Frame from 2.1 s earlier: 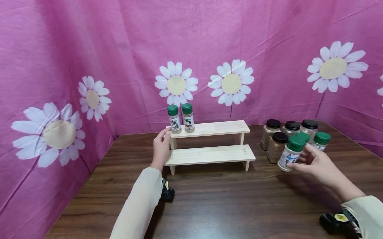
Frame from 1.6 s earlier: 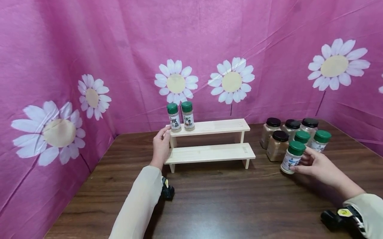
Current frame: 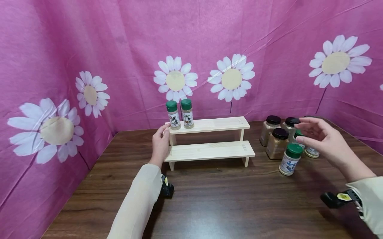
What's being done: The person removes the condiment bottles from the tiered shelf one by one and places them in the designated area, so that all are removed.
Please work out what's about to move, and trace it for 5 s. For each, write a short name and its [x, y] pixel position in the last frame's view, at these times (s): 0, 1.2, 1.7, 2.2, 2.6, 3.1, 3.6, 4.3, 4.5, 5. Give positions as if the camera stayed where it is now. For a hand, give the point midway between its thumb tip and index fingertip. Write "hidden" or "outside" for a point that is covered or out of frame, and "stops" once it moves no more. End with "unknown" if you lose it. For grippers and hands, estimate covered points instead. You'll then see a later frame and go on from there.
right hand: [305, 130] [247, 105] [223, 108] [202, 112] [195, 113] [193, 114] [189, 117] [190, 115] [190, 116] [196, 115]

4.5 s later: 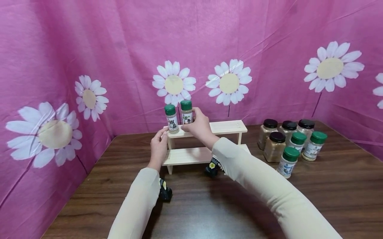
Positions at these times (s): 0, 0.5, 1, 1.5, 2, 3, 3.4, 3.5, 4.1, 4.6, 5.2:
green-capped spice bottle with green and white label: [187, 114] [192, 115] [213, 120] [235, 129] [261, 131] [318, 135] [326, 144] [324, 147] [308, 158] stops
right hand: [188, 119] [194, 118] [212, 122] [236, 130] [263, 132] [319, 138] [325, 147] [322, 150] [310, 163] [307, 165] [318, 142]

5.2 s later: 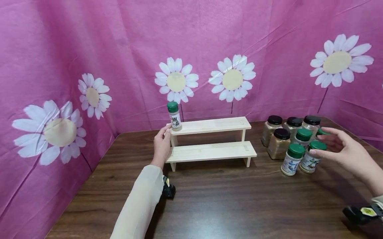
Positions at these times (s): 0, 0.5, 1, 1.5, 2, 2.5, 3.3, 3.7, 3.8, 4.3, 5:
green-capped spice bottle with black-lettered white label: [175, 116] [175, 116] [175, 116] [175, 116] [175, 116] [175, 116] [175, 115] [176, 115] [176, 115] [177, 115] [190, 111]
right hand: [324, 139] [323, 117] [290, 107] [260, 104] [226, 107] [198, 111] [176, 115] [178, 115] [178, 115] [180, 114] [194, 111]

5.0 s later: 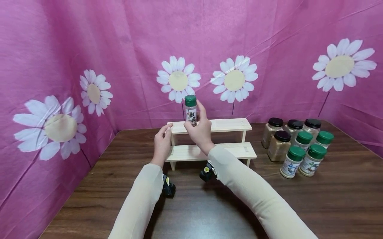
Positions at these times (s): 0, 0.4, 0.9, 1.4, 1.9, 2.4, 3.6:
green-capped spice bottle with black-lettered white label: [191, 111] [205, 110] [222, 110] [243, 112] [275, 115] [313, 121] hidden
right hand: [195, 111] [209, 109] [229, 110] [251, 112] [282, 115] [320, 120] unknown

